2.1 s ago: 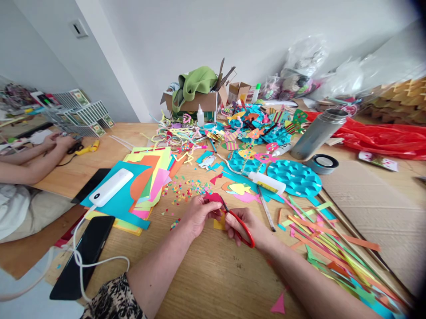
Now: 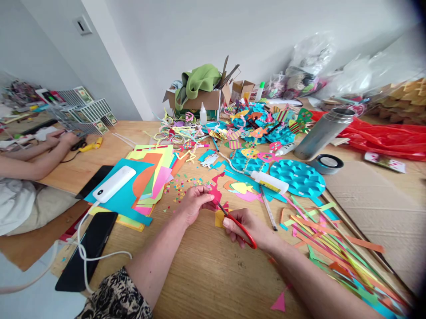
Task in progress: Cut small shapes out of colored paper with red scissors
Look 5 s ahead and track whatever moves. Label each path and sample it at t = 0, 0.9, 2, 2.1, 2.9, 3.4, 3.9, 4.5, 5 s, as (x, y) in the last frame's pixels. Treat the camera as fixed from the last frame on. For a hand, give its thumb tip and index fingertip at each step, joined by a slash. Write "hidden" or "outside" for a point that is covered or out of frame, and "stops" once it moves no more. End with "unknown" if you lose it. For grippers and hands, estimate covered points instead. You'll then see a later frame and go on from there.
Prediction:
red-handled scissors: (237, 225) (237, 226) (237, 226) (237, 226) (237, 226) (237, 226) (237, 225) (243, 213) (248, 206)
red paper fish cutout: (215, 194) (216, 197) (217, 198) (217, 198) (217, 198) (217, 197) (217, 196) (212, 185) (215, 187)
left hand: (218, 196)/(211, 196) (218, 199)/(211, 199) (219, 199)/(213, 200) (219, 199)/(214, 200) (219, 199)/(213, 200) (219, 198)/(213, 200) (219, 197)/(213, 199) (211, 189)/(211, 189) (214, 192)/(214, 190)
right hand: (217, 223)/(231, 234) (218, 229)/(231, 236) (218, 228)/(231, 237) (218, 228)/(231, 236) (217, 228)/(231, 236) (217, 228)/(231, 235) (218, 227)/(230, 235) (220, 209)/(228, 208) (230, 203)/(236, 204)

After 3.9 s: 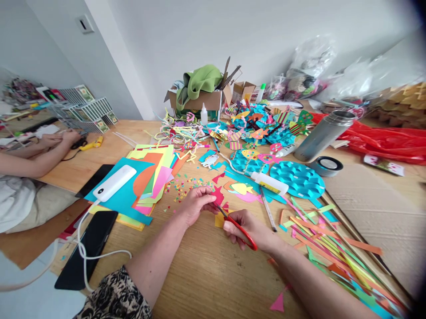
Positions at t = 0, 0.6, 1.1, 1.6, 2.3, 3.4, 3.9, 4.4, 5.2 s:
red-handled scissors: (237, 226) (243, 213) (248, 206) (301, 215) (252, 203) (252, 188) (282, 178) (245, 200) (226, 170)
red paper fish cutout: (218, 197) (213, 185) (215, 188) (217, 185) (222, 190) (217, 187) (215, 183) (229, 205) (235, 192)
left hand: (220, 197)/(213, 199) (211, 190)/(211, 189) (215, 193)/(215, 190) (218, 193)/(213, 192) (222, 196)/(219, 198) (219, 194)/(213, 198) (213, 191)/(211, 195) (223, 205)/(227, 208) (211, 200)/(220, 200)
right hand: (218, 227)/(230, 236) (220, 210)/(228, 209) (231, 204)/(237, 205) (299, 214)/(298, 220) (232, 202)/(238, 202) (234, 185)/(239, 188) (260, 170)/(263, 177) (233, 201)/(236, 200) (226, 169)/(226, 171)

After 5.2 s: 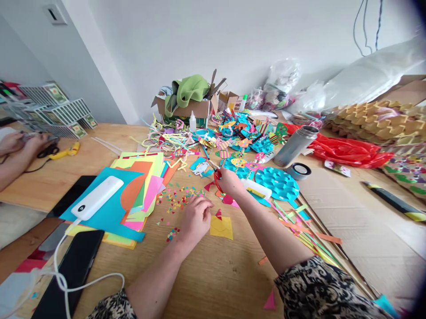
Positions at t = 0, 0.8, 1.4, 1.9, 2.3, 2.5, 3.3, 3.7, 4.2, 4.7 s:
red-handled scissors: (217, 177) (295, 238) (238, 211) (247, 221) (254, 230) (245, 223) (239, 214) (237, 208) (228, 202) (229, 203)
yellow paper square: (221, 227) (221, 227) (221, 227) (221, 227) (221, 225) (221, 225) (220, 218) (219, 214) (202, 195) (204, 195)
left hand: (204, 208)/(214, 208) (217, 217)/(221, 217) (222, 210)/(223, 212) (215, 217)/(219, 209) (216, 228)/(219, 214) (216, 228)/(218, 215) (216, 221)/(216, 217) (220, 216)/(217, 206) (208, 198)/(205, 192) (211, 200)/(210, 199)
right hand: (216, 176)/(217, 178) (284, 241)/(286, 240) (226, 212)/(229, 211) unknown

